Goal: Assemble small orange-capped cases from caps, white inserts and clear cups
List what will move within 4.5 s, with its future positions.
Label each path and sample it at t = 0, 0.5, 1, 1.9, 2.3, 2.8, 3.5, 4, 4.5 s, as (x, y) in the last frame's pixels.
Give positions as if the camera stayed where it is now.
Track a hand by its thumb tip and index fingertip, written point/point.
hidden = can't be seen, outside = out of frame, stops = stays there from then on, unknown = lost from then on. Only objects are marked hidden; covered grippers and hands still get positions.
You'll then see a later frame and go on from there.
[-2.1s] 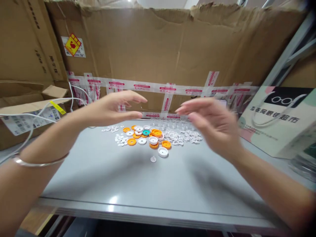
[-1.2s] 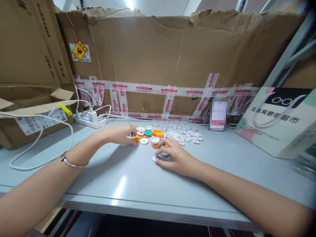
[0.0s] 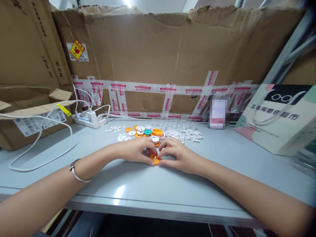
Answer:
left hand: (156, 166)/(157, 160) (158, 167)/(156, 161) (134, 144)/(137, 140) (104, 142)/(103, 142) (108, 142)/(107, 142) (109, 141)/(106, 141) (150, 155)/(150, 157) (150, 158)/(150, 159) (150, 158)/(152, 158)
right hand: (159, 166)/(157, 161) (157, 167)/(158, 166) (155, 166)/(155, 158) (155, 164)/(151, 147) (155, 164)/(151, 147) (155, 164)/(151, 147) (153, 163)/(149, 147) (154, 164)/(151, 149) (155, 164)/(153, 154)

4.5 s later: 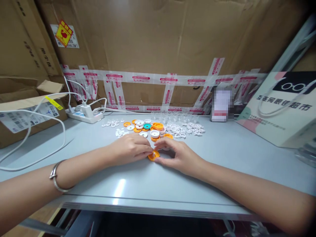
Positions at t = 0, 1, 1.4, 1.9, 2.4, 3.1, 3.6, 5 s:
left hand: (151, 153)/(153, 154) (147, 157)/(157, 158) (148, 157)/(156, 158) (147, 159)/(156, 161) (147, 157)/(155, 160) (119, 129)/(121, 130) (116, 130)/(119, 132) (146, 157)/(153, 159)
right hand: (157, 160)/(155, 149) (156, 160)/(153, 155) (156, 160)/(152, 157) (156, 160)/(153, 160) (155, 159)/(154, 159) (156, 162)/(154, 153) (156, 161)/(154, 153) (155, 162)/(152, 155)

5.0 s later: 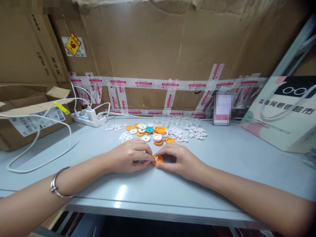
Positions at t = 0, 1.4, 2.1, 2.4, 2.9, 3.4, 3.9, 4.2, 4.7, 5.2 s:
small white gear: hidden hidden hidden (159, 153) (159, 159) stops
left hand: (149, 160)/(156, 163) (122, 140)/(122, 139) (159, 150)/(157, 145) (158, 149)/(157, 144) (158, 167)/(157, 157) (158, 167)/(157, 158) (157, 167)/(157, 158) (158, 169)/(157, 158) (157, 138)/(157, 135) (158, 138)/(154, 138)
right hand: (157, 166)/(154, 159) (156, 167)/(156, 154) (165, 157)/(156, 152) (166, 155)/(159, 155) (162, 159)/(160, 161) (162, 162)/(158, 164) (164, 163)/(159, 165) (167, 151)/(162, 152) (175, 134)/(178, 142) (174, 137)/(175, 144)

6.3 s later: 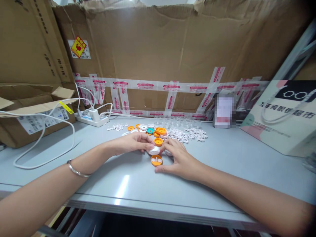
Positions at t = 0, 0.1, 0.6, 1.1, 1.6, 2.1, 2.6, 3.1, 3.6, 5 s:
orange round cap: (157, 161) (157, 161) (157, 161) (157, 162) (156, 164) (156, 164) (159, 163) (158, 164) (161, 166) (161, 166)
white round case shell: (154, 150) (155, 150) (157, 153) (158, 157) (157, 159) (157, 159) (158, 157) (158, 157) (161, 160) (161, 160)
white perforated plastic insert: hidden hidden hidden hidden hidden hidden hidden (200, 137) (172, 133) (155, 133)
left hand: (156, 148)/(157, 148) (157, 149)/(157, 149) (158, 153)/(158, 150) (159, 156)/(160, 152) (159, 164)/(163, 156) (158, 165)/(161, 157) (159, 163)/(161, 157) (160, 163)/(163, 154) (166, 155)/(168, 145) (155, 134)/(153, 139)
right hand: (155, 172)/(160, 156) (155, 170)/(160, 156) (156, 168)/(159, 156) (156, 169)/(158, 155) (159, 168)/(158, 157) (159, 168)/(156, 157) (201, 131)/(202, 132) (201, 138)/(202, 139) (175, 134)/(174, 136) (180, 138)/(183, 141)

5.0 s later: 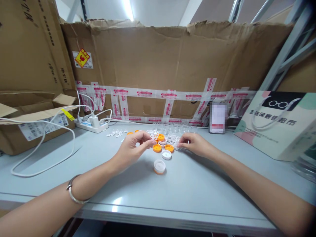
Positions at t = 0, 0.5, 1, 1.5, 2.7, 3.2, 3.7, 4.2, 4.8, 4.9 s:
white perforated plastic insert: (154, 140) (153, 133) (158, 131) (159, 134) (168, 139) (163, 133) (165, 134) (161, 131) stops
white perforated plastic insert: (178, 144) (170, 135) (161, 125) (164, 131) (171, 136) (165, 132) (166, 132) (162, 129) stops
left hand: (154, 140)/(152, 145) (152, 136)/(150, 140) (158, 132)/(157, 137) (158, 134)/(157, 141) (165, 139)/(168, 149) (163, 137)/(166, 144) (166, 137)/(168, 142) (161, 134)/(163, 140) stops
right hand: (177, 144)/(180, 146) (172, 135)/(173, 136) (172, 125)/(165, 125) (164, 129)/(164, 128) (169, 133)/(169, 135) (167, 133)/(163, 128) (169, 131)/(166, 122) (178, 137)/(180, 138) stops

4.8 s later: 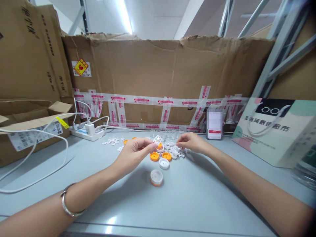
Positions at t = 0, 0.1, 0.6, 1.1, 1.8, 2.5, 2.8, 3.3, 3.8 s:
white perforated plastic insert: (157, 140) (157, 140) (163, 146) (159, 140) (160, 144) (160, 145) (161, 146) (159, 163) (157, 168)
white perforated plastic insert: (158, 139) (158, 139) (164, 144) (160, 138) (161, 143) (161, 144) (162, 145) (160, 163) (157, 168)
small white plastic piece: hidden (177, 145) (171, 146) (161, 147) (161, 148) (161, 148) (162, 148) (159, 165) (157, 170)
left hand: (157, 144)/(159, 150) (157, 144)/(159, 150) (160, 151)/(163, 153) (157, 144)/(159, 150) (159, 147)/(160, 154) (159, 150)/(159, 158) (161, 151)/(161, 159) (158, 193)/(158, 170) (159, 190)/(158, 174)
right hand: (176, 145)/(178, 146) (176, 146)/(178, 146) (163, 143)/(160, 142) (163, 150)/(157, 147) (164, 142)/(164, 140) (162, 143)/(166, 140) (163, 143)/(173, 139) (159, 166)/(159, 161) (157, 172)/(157, 167)

